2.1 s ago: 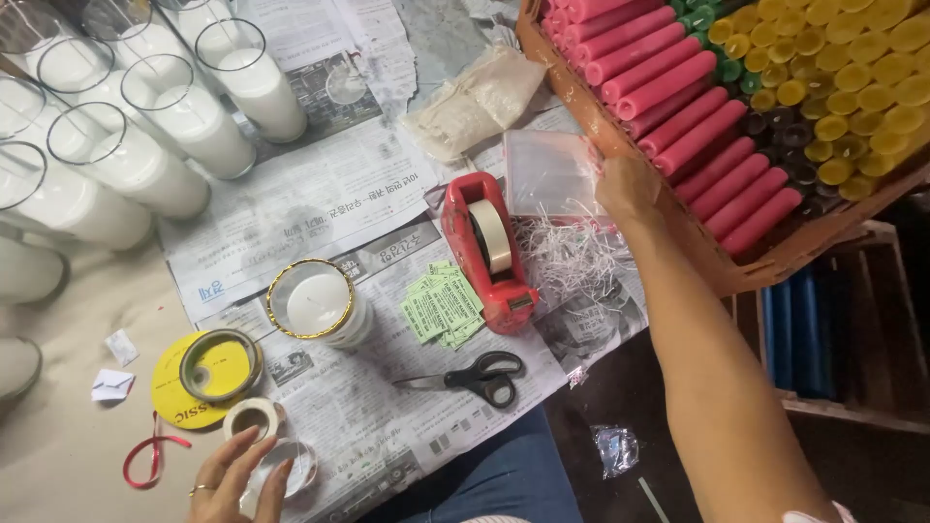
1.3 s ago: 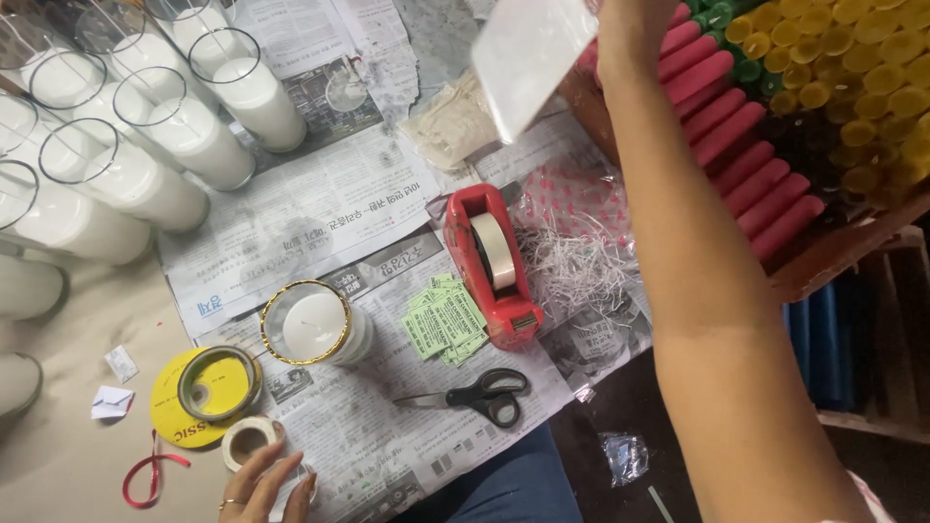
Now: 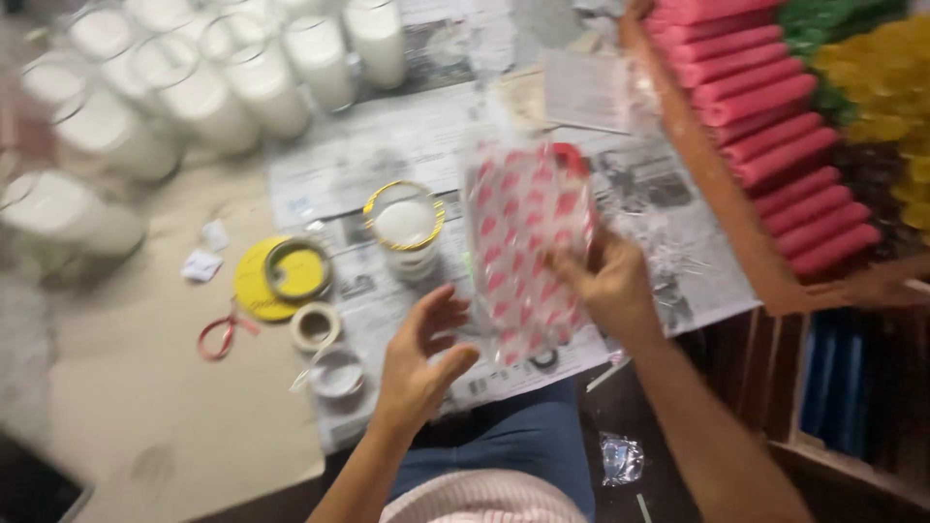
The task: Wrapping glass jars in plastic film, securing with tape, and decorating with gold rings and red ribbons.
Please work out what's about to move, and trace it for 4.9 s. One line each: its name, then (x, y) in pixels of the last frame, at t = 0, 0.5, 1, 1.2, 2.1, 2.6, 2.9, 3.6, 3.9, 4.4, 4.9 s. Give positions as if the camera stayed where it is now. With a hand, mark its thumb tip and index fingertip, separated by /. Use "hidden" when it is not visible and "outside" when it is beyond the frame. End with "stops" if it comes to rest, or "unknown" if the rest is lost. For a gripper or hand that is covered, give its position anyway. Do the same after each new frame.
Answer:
pink-patterned plastic pack: (529, 250) (439, 343) (455, 347) (460, 366) (533, 272) (645, 94) (628, 128) stops
clear plastic wrapping bag: hidden hidden hidden hidden hidden (702, 289) (680, 278) (542, 317) (457, 361) (436, 350) (445, 371)
left hand: (481, 351)/(458, 294) (432, 357)/(425, 352) (432, 362)/(430, 350) (449, 380)/(443, 362) (522, 289)/(519, 277) (681, 71)/(597, 57) (668, 234)/(652, 193) (478, 329)/(473, 327) (445, 380)/(420, 392) (433, 378)/(437, 388) (457, 429)/(474, 446)
right hand: (548, 254)/(557, 242) (464, 318)/(471, 292) (456, 316)/(460, 287) (448, 299)/(440, 311) unknown

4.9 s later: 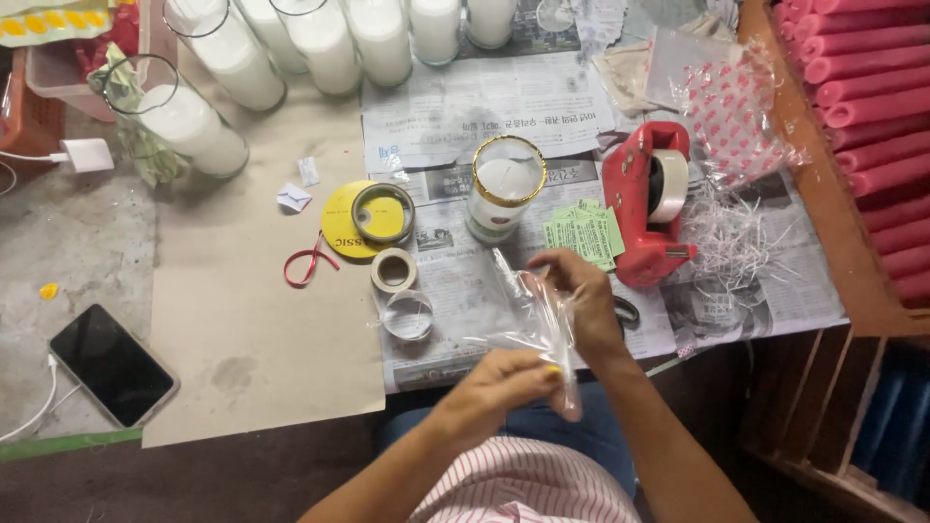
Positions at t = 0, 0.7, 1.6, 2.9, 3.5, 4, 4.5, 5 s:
clear plastic wrapping bag: (535, 327) (488, 311) (490, 283) (509, 230) (485, 250) (482, 248) (494, 246) (502, 189)
gold-rimmed glass candle jar: (503, 189) (503, 189) (503, 189) (559, 144) (509, 237) (490, 212) (499, 214) (490, 218)
left hand: (554, 379)/(566, 398) (481, 301)/(469, 300) (444, 286)/(461, 289) (484, 244)/(486, 194) (471, 260)/(482, 207) (464, 250)/(447, 205) (461, 240)/(451, 215) (451, 157)/(432, 122)
right hand: (538, 285)/(532, 270) (508, 323)/(524, 304) (534, 304)/(533, 270) (571, 161)/(654, 76) (502, 264)/(539, 181) (497, 201)/(521, 145) (531, 216)/(529, 217) (566, 151)/(560, 145)

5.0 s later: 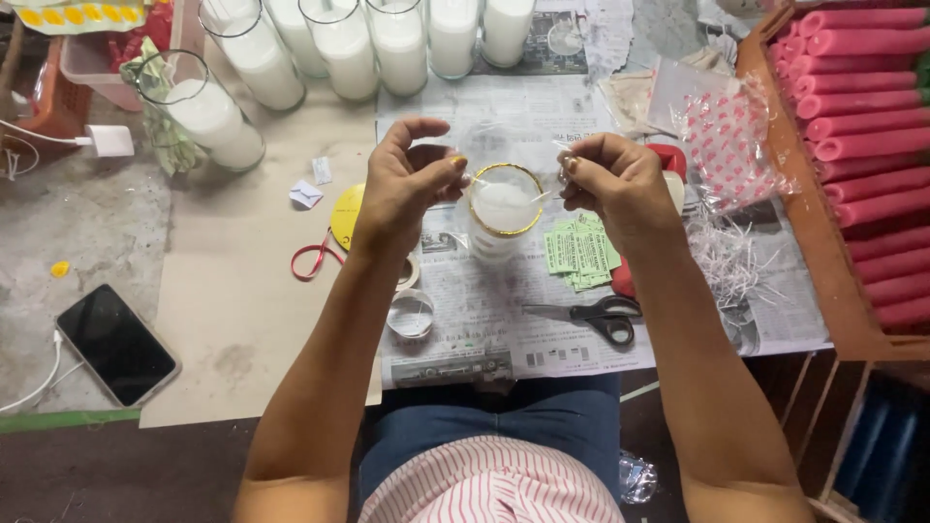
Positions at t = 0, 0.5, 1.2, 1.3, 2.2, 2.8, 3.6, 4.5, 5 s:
clear plastic wrapping bag: (507, 196) (497, 201) (486, 204) (485, 205) (504, 239) (472, 273) (481, 277) stops
gold-rimmed glass candle jar: (503, 214) (503, 214) hidden hidden (519, 246) (483, 272) (507, 277) stops
white sticker roll with loose backing strip: (404, 272) (404, 272) (404, 272) (404, 272) (404, 272) (404, 272) (404, 272) (340, 281) (313, 261)
left hand: (461, 164)/(444, 130) (456, 195)/(454, 141) (571, 220)/(534, 196) (591, 224)/(546, 207) (518, 167)/(514, 194) (384, 226)/(397, 247) (361, 268)/(367, 266) (355, 229)/(336, 215) (393, 241)/(369, 225)
right hand: (569, 164)/(564, 158) (589, 186)/(585, 151) (664, 167)/(662, 154) (620, 207)/(619, 193) (574, 265)/(565, 262) (572, 268)/(566, 270) (597, 262)/(593, 263) (597, 260)/(591, 261) (597, 258)/(606, 266)

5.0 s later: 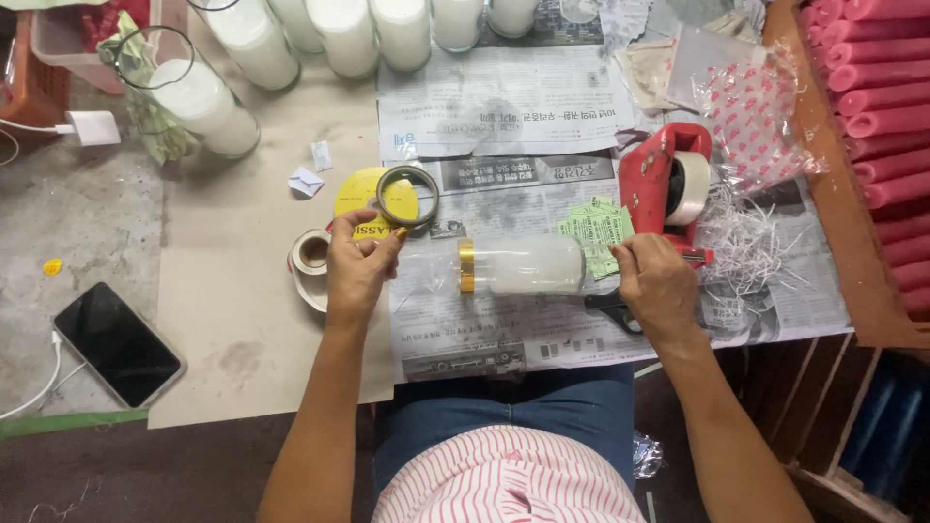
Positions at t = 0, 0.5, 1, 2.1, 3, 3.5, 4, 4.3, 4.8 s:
clear plastic wrapping bag: (494, 267) (499, 268) (501, 270) (503, 267) (499, 267) (501, 271) (498, 272) (500, 269) (512, 273)
left hand: (400, 231)/(374, 214) (496, 280)/(486, 221) (473, 281)/(476, 252) (476, 259)/(469, 271) (476, 271)/(455, 270) (467, 267)/(458, 270) (467, 258)/(451, 268) (460, 256)/(459, 252) (466, 275)/(490, 260)
right hand: (614, 246)/(622, 254) (601, 257)/(611, 264) (548, 284)/(550, 247) (559, 270)/(559, 254) (564, 266)/(573, 265) (565, 270)/(573, 267) (566, 262)/(578, 264) (565, 259)/(574, 257) (620, 249)/(616, 247)

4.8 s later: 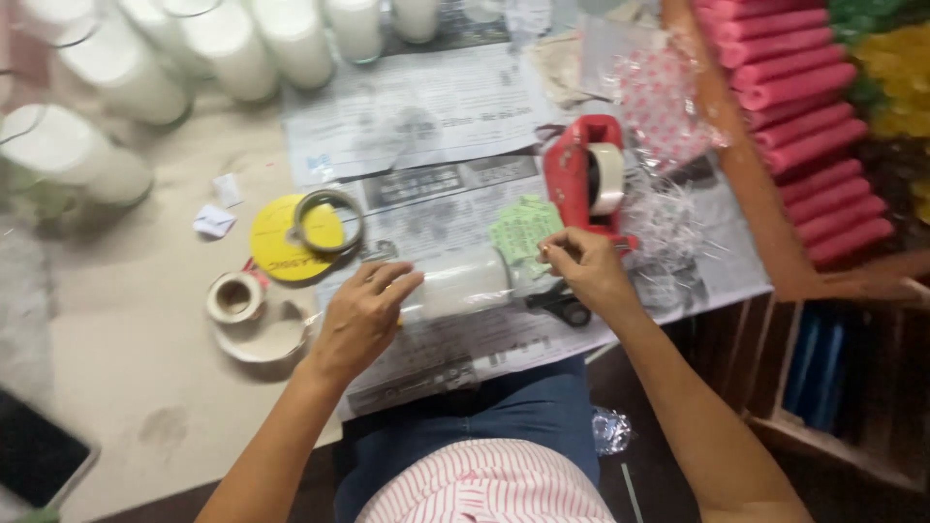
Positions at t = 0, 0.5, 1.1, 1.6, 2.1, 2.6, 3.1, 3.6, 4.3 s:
clear plastic wrapping bag: (446, 288) (448, 287) (446, 282) (443, 280) (438, 282) (439, 277) (443, 277) (445, 278) (424, 289)
left hand: (398, 298)/(421, 279) (411, 324)/(419, 276) (412, 321)/(416, 270) (408, 322)/(416, 269) (406, 323)/(418, 270) (406, 321)/(411, 268) (408, 314)/(412, 265) (410, 315)/(411, 266) (411, 327)/(395, 266)
right hand: (550, 247)/(546, 245) (622, 232)/(621, 230) (617, 261)/(618, 265) (589, 275)/(592, 274) (481, 263)/(484, 248) (490, 214)/(488, 201) (625, 235)/(622, 230) (622, 266)/(623, 267) (410, 301)/(406, 288)

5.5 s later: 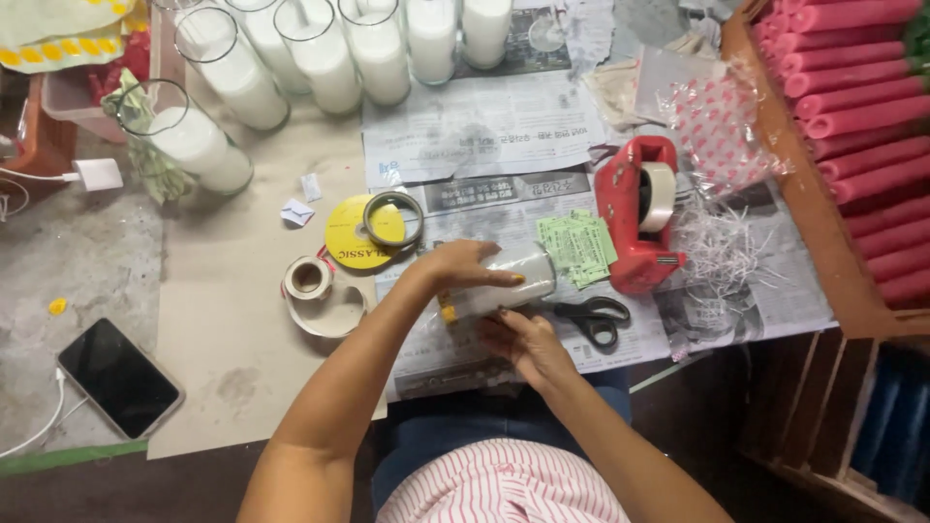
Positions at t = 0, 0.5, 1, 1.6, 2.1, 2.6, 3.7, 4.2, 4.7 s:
clear plastic wrapping bag: (487, 285) (514, 232) (487, 248) (485, 245) (474, 240) (482, 244) (488, 248) (484, 241) (480, 232)
gold-rimmed glass candle jar: (497, 282) (514, 232) (487, 245) (485, 242) (474, 237) (482, 241) (489, 244) (484, 239) (479, 231)
left hand: (524, 282)/(497, 256) (520, 250)/(496, 195) (494, 284)/(468, 212) (488, 215)/(487, 203) (486, 256)/(489, 211) (494, 242)/(485, 217) (494, 235)/(483, 221) (493, 227)/(482, 225) (484, 231)/(486, 230)
right hand: (496, 313)/(508, 316) (490, 265)/(516, 232) (481, 282)/(510, 223) (493, 263)/(486, 243) (487, 250)/(481, 241) (540, 217)/(531, 207) (651, 285)/(653, 285) (525, 256)/(528, 244) (490, 237)/(497, 226)

